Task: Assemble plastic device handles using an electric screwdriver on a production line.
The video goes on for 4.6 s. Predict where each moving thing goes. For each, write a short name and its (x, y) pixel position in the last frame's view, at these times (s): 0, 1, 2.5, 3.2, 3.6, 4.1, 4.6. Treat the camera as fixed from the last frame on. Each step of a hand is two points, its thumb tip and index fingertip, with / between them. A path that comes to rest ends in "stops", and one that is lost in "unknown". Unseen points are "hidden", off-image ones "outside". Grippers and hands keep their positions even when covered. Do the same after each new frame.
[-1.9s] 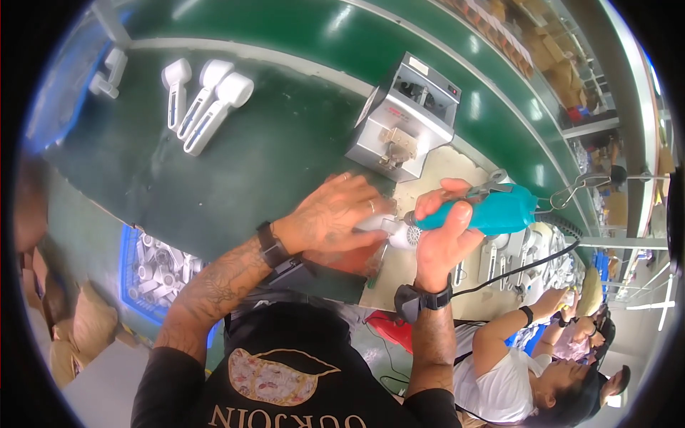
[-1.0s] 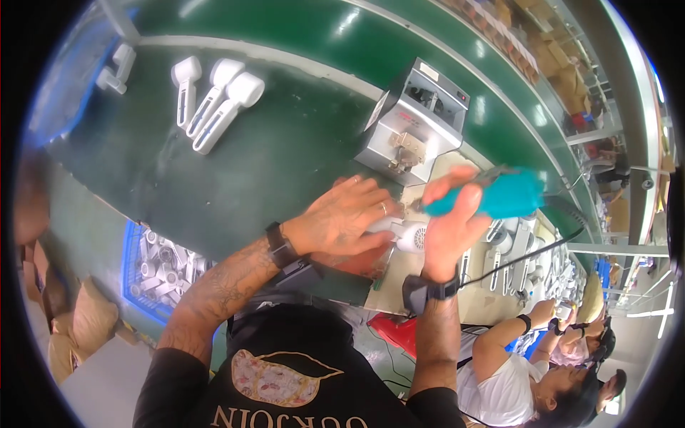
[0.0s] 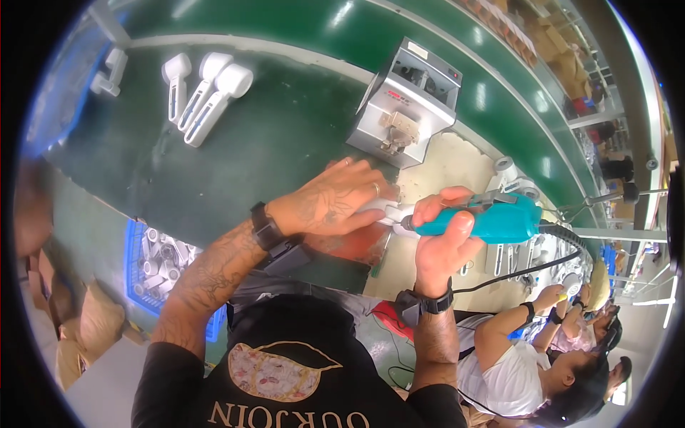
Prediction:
teal electric screwdriver: (487, 219) (505, 277) (482, 285) (495, 247) (490, 233) stops
white plastic device handle: (390, 214) (376, 221) (233, 109) stops
white plastic device handle: hidden hidden (401, 225) (390, 225) stops
left hand: (377, 214)/(386, 200) (348, 232)/(360, 214) (394, 224)/(395, 204) (385, 234)/(388, 211) (385, 234)/(384, 214) stops
right hand: (468, 219)/(447, 191) (517, 294)/(477, 247) (466, 295)/(443, 255) (488, 254)/(460, 206) (481, 236)/(453, 194) (479, 231)/(452, 188) (471, 236)/(448, 192)

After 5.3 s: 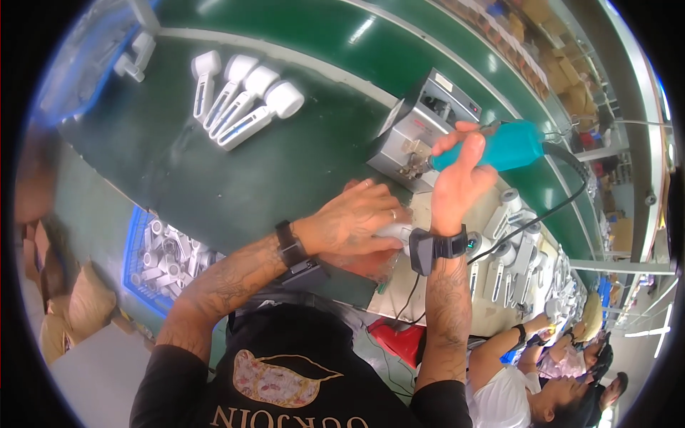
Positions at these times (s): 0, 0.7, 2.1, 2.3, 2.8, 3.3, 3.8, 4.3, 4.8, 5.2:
teal electric screwdriver: (495, 149) (497, 222) (488, 151) (501, 194) (489, 242) (482, 241) (498, 314) (500, 352) (497, 342) (525, 275)
white plastic device handle: (395, 232) (405, 237) (396, 230) (405, 235) (400, 236) (397, 231) (299, 141) (271, 131) stops
white plastic device handle: hidden hidden hidden hidden hidden hidden (482, 264) (478, 265) (472, 259) (427, 241)
left hand: (394, 245)/(403, 220) (396, 246)/(404, 223) (394, 244)/(401, 221) (390, 237)/(397, 216) (393, 238)/(403, 220) (389, 235)/(400, 218) (289, 159)/(287, 143) (472, 280)/(460, 267) (456, 256)/(453, 238) (398, 237)/(402, 221)
right hand: (480, 134)/(459, 128) (485, 213)/(467, 193) (466, 139)/(450, 137) (478, 177)/(458, 168) (470, 240)/(455, 216) (463, 235)/(445, 224) (502, 328)/(476, 287) (487, 362)/(477, 322) (485, 350)/(473, 314) (523, 274)/(495, 235)

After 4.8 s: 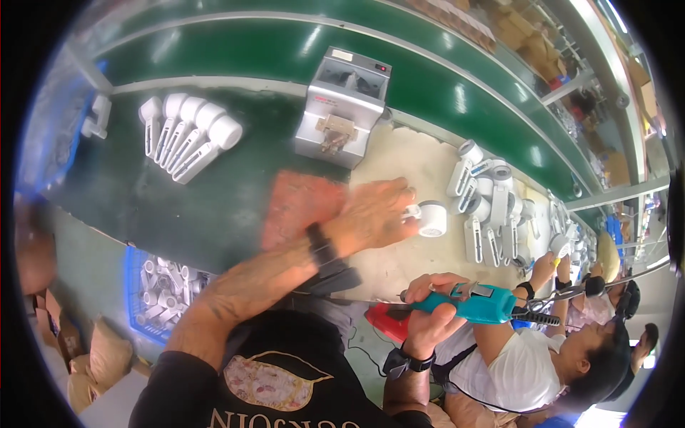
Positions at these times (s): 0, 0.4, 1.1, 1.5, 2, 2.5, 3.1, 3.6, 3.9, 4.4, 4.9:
teal electric screwdriver: (471, 303) (470, 210) (390, 114) (413, 163) (409, 164) (388, 98) (418, 177) (410, 193) (408, 188) (468, 258) (450, 253)
white plastic device handle: (420, 216) (354, 206) (332, 208) (339, 209) (334, 208) (327, 206) (340, 208) (337, 209) (335, 207) (314, 209) (227, 145)
left hand: (413, 221)/(406, 203) (341, 214)/(342, 198) (337, 222)/(342, 195) (339, 221)/(342, 194) (339, 219)/(338, 192) (337, 218)/(339, 192) (330, 214)/(343, 195) (329, 212)/(341, 194) (331, 212)/(339, 190) (300, 230)/(298, 209) (222, 163)/(211, 151)
right hand: (451, 315)/(438, 277) (460, 208)/(424, 178) (357, 110)/(347, 114) (382, 160)/(376, 152) (377, 163)/(370, 166) (361, 92)/(354, 94) (392, 176)/(380, 164) (379, 191)/(373, 185) (374, 189)/(368, 185) (477, 264)/(445, 229) (445, 260)/(418, 230)

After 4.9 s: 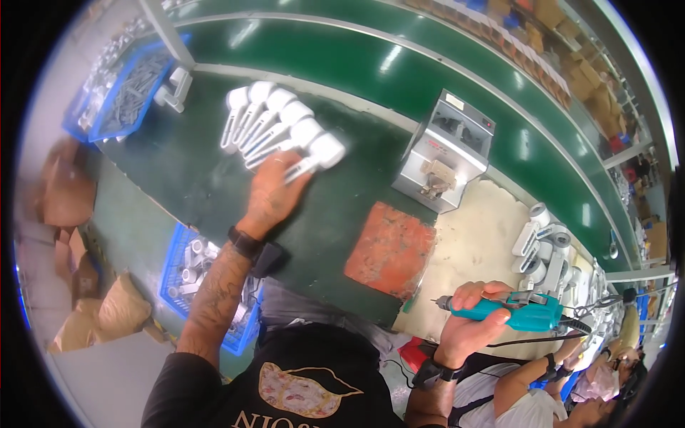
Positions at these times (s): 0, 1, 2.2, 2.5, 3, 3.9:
teal electric screwdriver: (512, 311) (521, 336) (532, 222) (500, 160) (505, 204) (493, 223)
white plastic device handle: (315, 158) (279, 147) stops
white plastic device handle: hidden (541, 235) (426, 253) (411, 247) (419, 246) (418, 247)
left hand: (305, 174)/(296, 161) (477, 216)/(478, 201) (414, 256)/(423, 238) stops
right hand: (508, 318)/(488, 285) (502, 347)/(486, 312) (525, 227)/(498, 202) (481, 149)/(467, 142) (483, 192)/(467, 183) (473, 217)/(460, 216)

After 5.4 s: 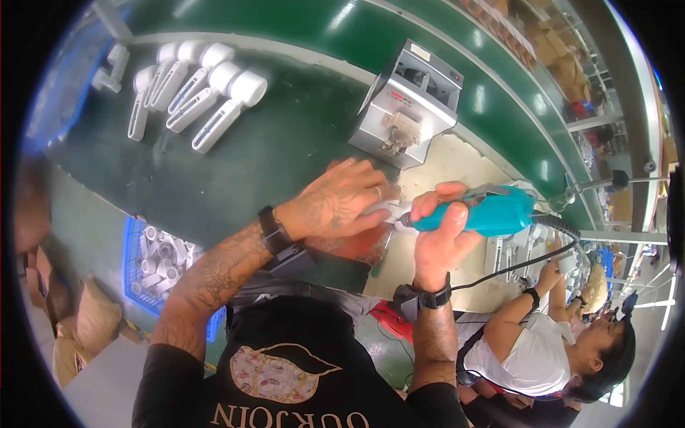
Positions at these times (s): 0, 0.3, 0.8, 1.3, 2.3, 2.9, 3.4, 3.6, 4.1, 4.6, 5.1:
teal electric screwdriver: (482, 213) (475, 214) (515, 286) (477, 262) (483, 277) (478, 278) (467, 258) (482, 263) (501, 242) (478, 112) (498, 174)
white plastic device handle: (390, 212) (387, 211) (373, 215) (246, 124) stops
white plastic device handle: hidden hidden hidden hidden (505, 215) (510, 217) (491, 203) (493, 232) (402, 224) (387, 204) (399, 207)
left hand: (377, 215)/(391, 196) (378, 214)/(393, 196) (349, 225)/(357, 201) (400, 173)/(405, 156) (495, 205)/(481, 189) (493, 207)/(486, 192) (453, 186)/(448, 174) (445, 218)/(445, 202) (380, 222)/(384, 204) (384, 217)/(398, 195) (389, 220)/(395, 193)
right hand: (459, 207)/(443, 188) (449, 209)/(434, 199) (514, 296)/(487, 254) (449, 268)/(463, 245) (468, 286)/(474, 264) (465, 287)/(468, 267) (451, 268)/(455, 256) (462, 260)/(458, 246) (488, 239)/(465, 213) (456, 100)/(438, 96) (469, 157)/(449, 144)

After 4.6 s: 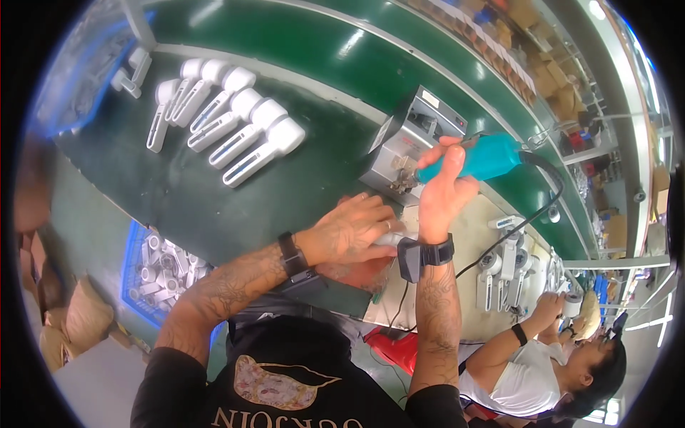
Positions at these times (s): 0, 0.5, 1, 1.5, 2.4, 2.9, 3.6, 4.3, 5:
teal electric screwdriver: (477, 159) (491, 216) (479, 224) (471, 218) (496, 225) (479, 243) (448, 230) (445, 320) (481, 338)
white plastic device handle: (393, 240) (401, 243) (395, 242) (395, 242) (400, 243) (391, 238) (354, 229) (270, 159) (270, 159)
white plastic device handle: hidden hidden (467, 281) (467, 281) (467, 281) (467, 281) (467, 281) (467, 281) (454, 260)
left hand: (387, 250)/(401, 230) (392, 252)/(398, 228) (391, 253)/(395, 228) (391, 250)/(395, 226) (386, 242)/(397, 227) (384, 242)/(397, 227) (365, 249)/(385, 233) (433, 250)/(424, 243) (432, 278)/(447, 265)
right hand: (459, 149)/(443, 143) (467, 201)/(450, 187) (460, 214)/(444, 200) (451, 208)/(435, 208) (476, 212)/(457, 197) (458, 235)/(443, 218) (428, 238)/(422, 234) (416, 325)/(425, 303) (467, 343)/(454, 314)

